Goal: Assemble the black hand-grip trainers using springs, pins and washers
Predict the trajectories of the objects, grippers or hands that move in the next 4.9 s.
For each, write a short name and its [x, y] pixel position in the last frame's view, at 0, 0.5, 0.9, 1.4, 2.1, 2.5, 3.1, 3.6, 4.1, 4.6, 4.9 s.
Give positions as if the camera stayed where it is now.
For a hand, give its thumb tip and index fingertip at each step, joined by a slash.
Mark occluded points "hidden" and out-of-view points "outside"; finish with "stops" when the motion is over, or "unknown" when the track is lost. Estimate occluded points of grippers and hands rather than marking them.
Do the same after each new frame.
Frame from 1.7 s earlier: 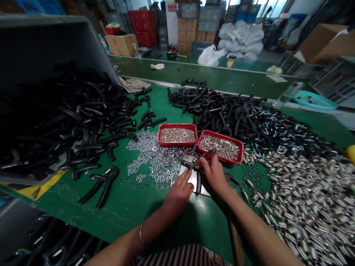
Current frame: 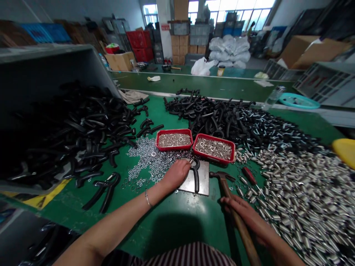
black hand-grip trainer: [194, 170] [193, 170] [193, 173] [192, 175] [96, 186] [104, 184] stops
wooden-handled claw hammer: [235, 214] [214, 174] [207, 177] [210, 173] [218, 211] [229, 219] stops
steel coil spring: hidden hidden hidden hidden hidden hidden hidden [242, 154] [225, 172] [216, 165] [220, 180]
adjusting screw with black knob: hidden hidden hidden hidden hidden hidden [264, 154] [245, 164] [221, 177] [214, 175] [211, 186]
left hand: [189, 169]/[191, 168] [186, 182]/[183, 181] [184, 180]/[183, 180] [184, 184]/[183, 184] [89, 194]/[90, 188] [133, 176]/[136, 178] [166, 171]/[165, 170] [189, 179]/[185, 180] [218, 185]/[219, 184] [219, 167]/[217, 167] [214, 168]/[214, 168]
right hand: [225, 198]/[223, 200] [212, 178]/[212, 182] [208, 177]/[212, 182] [211, 172]/[215, 177] [225, 220]/[218, 207] [241, 189]/[234, 184] [261, 154]/[259, 155] [241, 152]/[246, 153] [231, 165]/[228, 166] [216, 180]/[215, 178] [225, 177]/[220, 174]

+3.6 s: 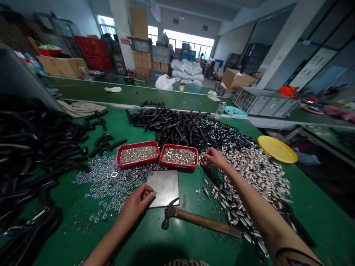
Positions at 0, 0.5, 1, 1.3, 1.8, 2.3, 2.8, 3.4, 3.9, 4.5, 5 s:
steel coil spring: [203, 157] [190, 177] [181, 173] [186, 186] [176, 213] [180, 213] [191, 219] [185, 227] [173, 182] [168, 192] [175, 190]
adjusting screw with black knob: [206, 166] [187, 182] [181, 182] [179, 195] [174, 223] [175, 220] [185, 224] [180, 234] [169, 187] [168, 191] [168, 194]
black grip handle with slotted head: hidden hidden hidden hidden hidden hidden hidden hidden hidden [23, 192] [149, 194]
left hand: [156, 194]/[154, 196] [184, 191]/[185, 191] [183, 173]/[182, 174] [180, 176]/[180, 176] [178, 197]/[178, 196] [176, 209]/[177, 204] [181, 218]/[182, 210] [180, 232]/[181, 223] [168, 197]/[173, 188] [49, 184]/[40, 187] [153, 198]/[152, 188]
right hand: [202, 156]/[205, 156] [194, 170]/[192, 171] [183, 187]/[182, 185] [189, 183]/[186, 180] [179, 211]/[176, 207] [186, 214]/[182, 211] [195, 208]/[195, 211] [191, 223]/[186, 225] [177, 182]/[178, 177] [167, 193]/[168, 187] [173, 191]/[175, 186]

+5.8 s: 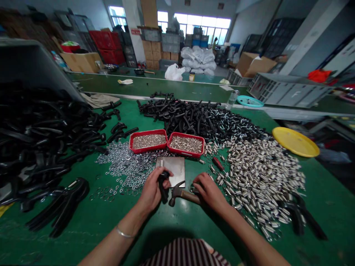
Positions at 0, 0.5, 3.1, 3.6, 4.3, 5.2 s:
black grip handle with slotted head: [163, 186] [170, 175] hidden hidden [162, 172] [168, 170]
left hand: [163, 168]/[165, 171] [174, 162]/[176, 167] unknown
right hand: [194, 184]/[193, 185] [196, 172]/[196, 170] unknown

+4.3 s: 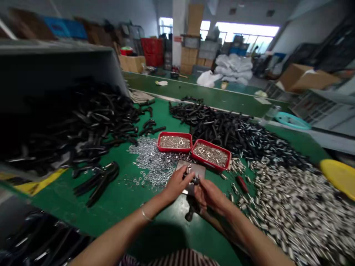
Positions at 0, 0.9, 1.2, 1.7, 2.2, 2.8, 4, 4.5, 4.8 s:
wooden-handled claw hammer: [216, 225] [216, 225] [216, 225] [216, 225] [216, 225] [221, 219] [211, 185] [229, 204] [229, 204]
steel coil spring: [188, 171] [192, 172] [196, 176] [199, 173] [198, 174] [198, 174] hidden hidden [210, 178]
adjusting screw with black knob: [196, 181] [200, 180] [204, 185] hidden hidden hidden hidden hidden hidden
black grip handle with slotted head: [187, 180] [193, 179] [198, 185] [184, 189] [186, 176] [186, 176] [189, 178] [201, 181] [201, 194]
small metal pin: hidden hidden hidden hidden hidden [203, 148] [191, 169] hidden hidden
left hand: [194, 172]/[192, 175] [197, 171]/[197, 173] [201, 176]/[201, 177] [201, 178]/[199, 179] [205, 154]/[205, 155] [201, 149]/[203, 151] [192, 187]/[194, 163] [204, 191]/[198, 171] [198, 151]/[199, 144]
right hand: [199, 178]/[194, 192] [203, 180]/[203, 185] [208, 182]/[203, 195] [208, 195]/[207, 193] [234, 189]/[232, 182] [220, 223]/[218, 220] [210, 188]/[211, 190] [207, 176]/[198, 176] [211, 178]/[204, 177]

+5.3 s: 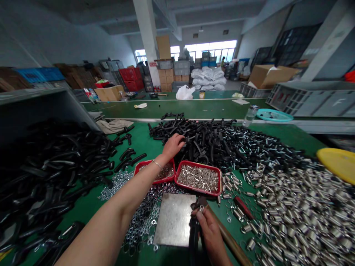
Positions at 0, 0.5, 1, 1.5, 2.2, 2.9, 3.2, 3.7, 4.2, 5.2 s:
wooden-handled claw hammer: [227, 236] [227, 236] [227, 236] [227, 236] [227, 236] [227, 236] [227, 236] [227, 236] [227, 236] [207, 230]
steel coil spring: [201, 209] [189, 225] [177, 248] [178, 235] [180, 220] [180, 220] [180, 220] [181, 217] [181, 220] hidden
black grip handle with slotted head: [194, 233] [192, 250] outside outside [172, 238] [172, 238] [172, 238] [172, 236] [170, 238] [179, 235]
black grip handle with curved head: [183, 143] [166, 239] outside outside [164, 222] [164, 222] [172, 217] [175, 209] [177, 210] hidden
small metal pin: hidden hidden hidden hidden hidden [176, 180] [168, 216] [173, 214] [173, 215] hidden
left hand: [183, 142]/[184, 139] [177, 198]/[175, 203] [178, 211]/[178, 218] [177, 246]/[180, 244] [185, 176]/[186, 177] [177, 185]/[177, 183] [168, 217]/[168, 219] [170, 213]/[172, 218] [174, 214]/[173, 217] [176, 238]/[169, 208]
right hand: [199, 212]/[193, 215] [191, 215]/[197, 226] [184, 224]/[188, 234] [175, 256]/[174, 257] [194, 177]/[196, 176] [204, 176]/[202, 170] [196, 213]/[196, 213] [186, 206]/[187, 208] [201, 217]/[203, 211] [207, 249]/[195, 231]

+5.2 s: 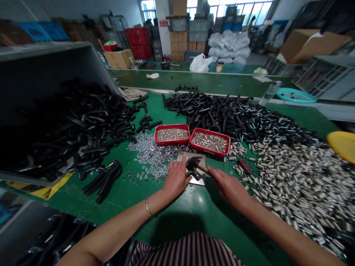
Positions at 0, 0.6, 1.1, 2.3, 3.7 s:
red-handled screwdriver: [246, 168] [244, 165] [244, 152] [191, 151] [243, 160]
wooden-handled claw hammer: [214, 175] [240, 200] [240, 200] [240, 200] hidden
black grip handle with slotted head: [192, 174] [189, 170] [186, 171] [185, 175] [185, 175]
black grip handle with curved head: hidden [200, 170] [198, 171] [197, 178] [196, 173]
left hand: [191, 176]/[186, 156] [184, 167]/[184, 162] [190, 172]/[188, 162] [190, 170]/[188, 161] [190, 161]/[189, 163]
right hand: [216, 179]/[207, 170] [242, 167]/[244, 165] [238, 155]/[240, 154] [188, 156]/[191, 154] [177, 135]/[178, 135]

